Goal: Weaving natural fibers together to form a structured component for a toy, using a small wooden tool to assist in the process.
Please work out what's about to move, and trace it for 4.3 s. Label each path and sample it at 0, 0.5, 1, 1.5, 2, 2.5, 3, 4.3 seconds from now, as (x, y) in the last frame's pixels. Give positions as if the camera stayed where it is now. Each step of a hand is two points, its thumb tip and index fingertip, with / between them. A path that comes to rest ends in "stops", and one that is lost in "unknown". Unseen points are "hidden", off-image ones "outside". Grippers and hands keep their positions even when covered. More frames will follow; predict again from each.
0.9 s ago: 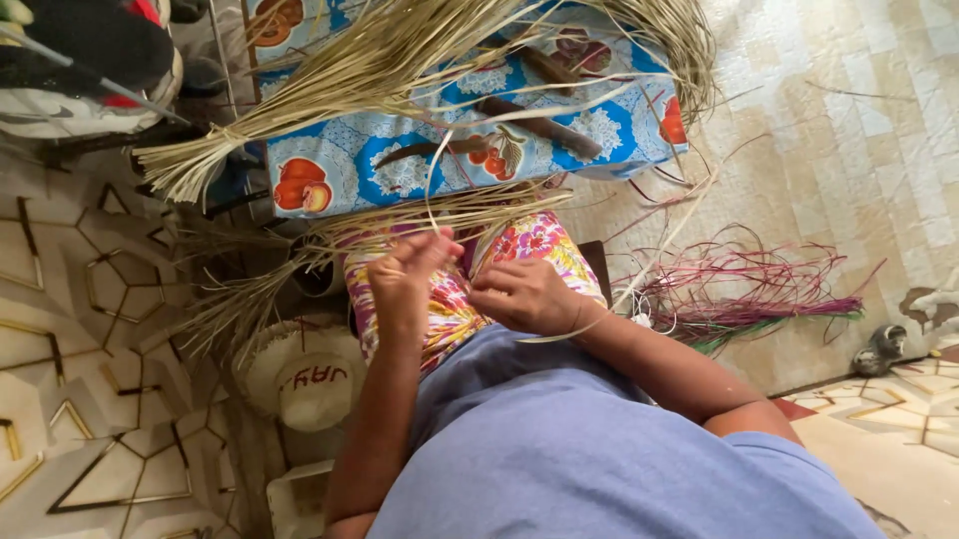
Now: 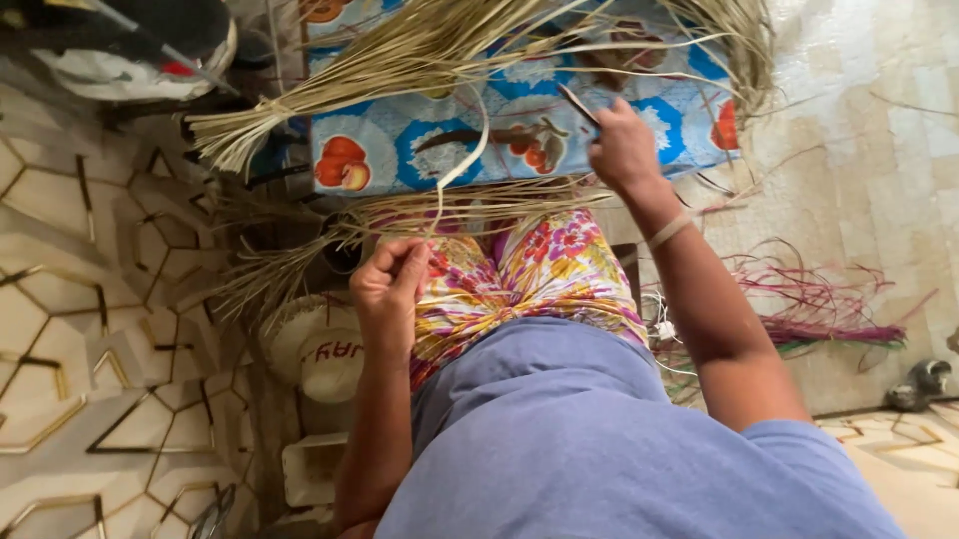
long pale fiber strip: (436, 225) (434, 258) (435, 325) (485, 239) (460, 244) (494, 268) (507, 285) (441, 362)
dark flat wooden tool: (587, 114) (530, 228) (538, 193) (513, 200) (546, 278) (524, 244) (527, 195) (695, 158)
left hand: (422, 250)/(429, 252) (431, 264)/(435, 268) (447, 307)/(449, 320) (487, 251)/(480, 233) (453, 250)/(462, 251) (496, 269)/(494, 269) (503, 292)/(505, 304) (431, 370)/(432, 387)
right hand: (605, 140)/(600, 141) (505, 248)/(494, 244) (494, 194)/(489, 202) (472, 215)/(487, 232) (549, 247)/(516, 293) (478, 247)/(494, 248) (496, 197)/(524, 223) (653, 133)/(637, 167)

